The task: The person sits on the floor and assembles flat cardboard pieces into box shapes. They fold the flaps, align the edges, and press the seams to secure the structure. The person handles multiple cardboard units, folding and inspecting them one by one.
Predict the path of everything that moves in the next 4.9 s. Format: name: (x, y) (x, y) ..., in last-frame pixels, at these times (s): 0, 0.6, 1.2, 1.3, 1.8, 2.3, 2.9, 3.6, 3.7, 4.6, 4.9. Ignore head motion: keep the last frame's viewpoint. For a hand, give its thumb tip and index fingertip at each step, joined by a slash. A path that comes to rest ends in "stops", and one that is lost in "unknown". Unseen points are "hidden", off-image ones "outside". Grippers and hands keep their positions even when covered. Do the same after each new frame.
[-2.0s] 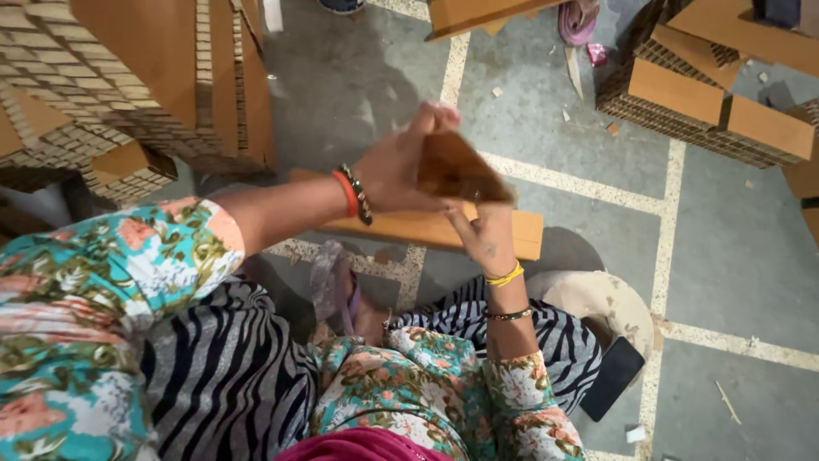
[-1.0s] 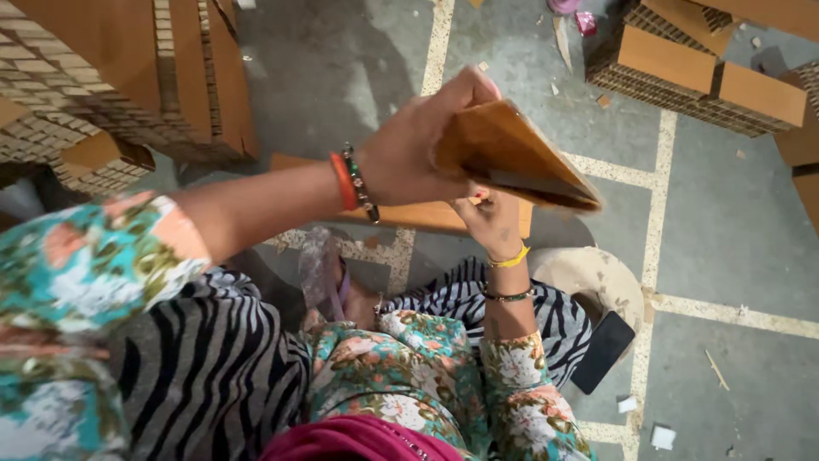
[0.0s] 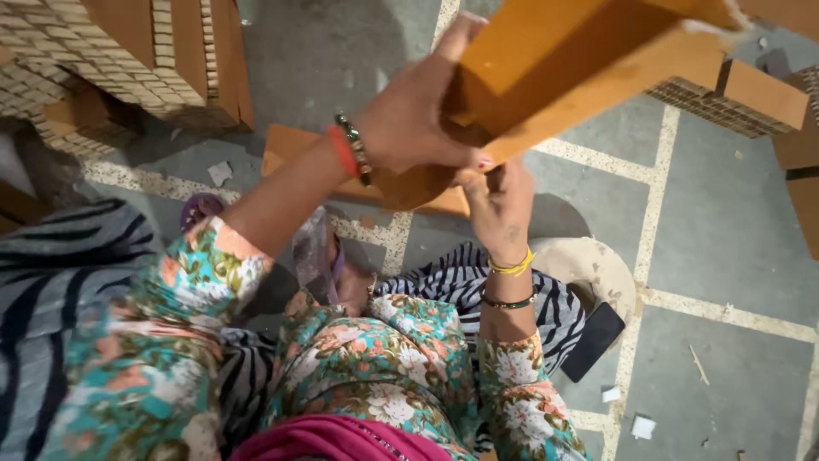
long folded orange-brown cardboard piece: (557, 79) (550, 88) (526, 60) (530, 61) (545, 76) (539, 61) (495, 57) (559, 87) (557, 79) (453, 70) (468, 72)
left hand: (486, 161)/(480, 29) (452, 183)/(423, 92) (437, 183)/(425, 75) (435, 187)/(426, 80) (425, 194)/(425, 93) (448, 153)/(423, 110) (420, 180)/(402, 102) (426, 162)/(418, 129) (426, 160)/(418, 127) (428, 156)/(407, 124) (437, 150)/(421, 111)
right hand: (469, 172)/(479, 166) (458, 187)/(461, 173) (446, 165)/(455, 149) (444, 170)/(449, 153) (436, 203)/(446, 184) (447, 165)/(459, 165) (431, 180)/(431, 158) (438, 158)/(451, 170) (437, 157)/(448, 165) (431, 162)/(430, 149) (438, 161)/(437, 144)

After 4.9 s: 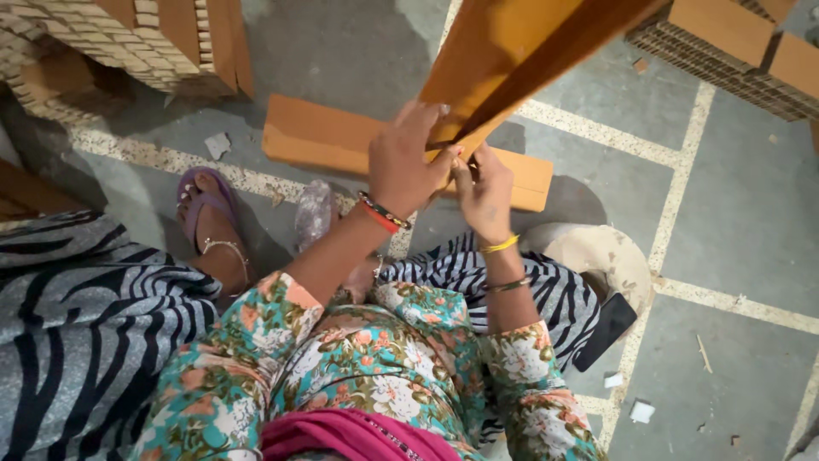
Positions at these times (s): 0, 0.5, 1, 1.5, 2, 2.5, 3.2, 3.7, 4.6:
long folded orange-brown cardboard piece: (505, 61) (494, 82) (491, 74) (448, 85) (483, 70) (415, 83) (444, 67) (440, 58) (415, 141)
left hand: (460, 148)/(448, 104) (474, 154)/(453, 96) (479, 138)/(460, 91) (460, 107)/(419, 29) (485, 126)/(460, 69) (433, 64)/outside (463, 106)/(407, 37) (468, 208)/(449, 153) (367, 152)/(376, 81)
right hand: (458, 157)/(459, 138) (464, 191)/(461, 171) (463, 169)/(468, 144) (462, 179)/(450, 159) (466, 163)/(469, 142) (457, 187)/(453, 155) (489, 158)/(489, 129) (513, 139)/(525, 121) (470, 150)/(477, 127)

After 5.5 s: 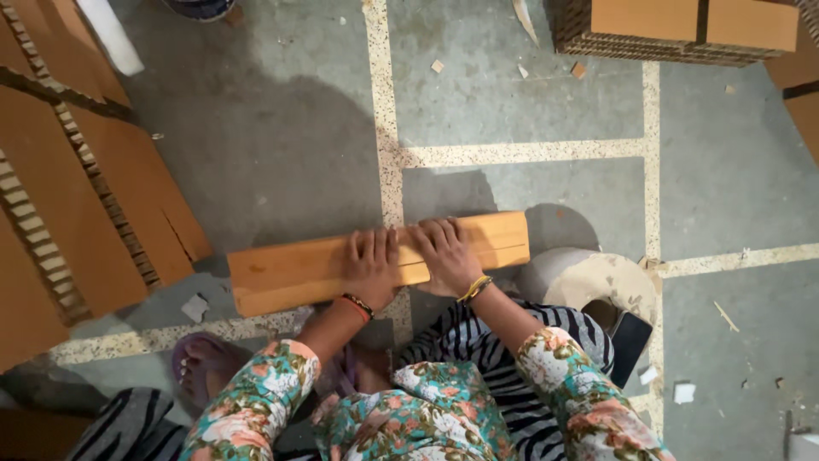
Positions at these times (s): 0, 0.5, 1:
left hand: (399, 270)/(393, 225) (411, 293)/(395, 238) (369, 316)/(360, 248)
right hand: (416, 276)/(416, 223) (412, 298)/(415, 239) (429, 308)/(423, 240)

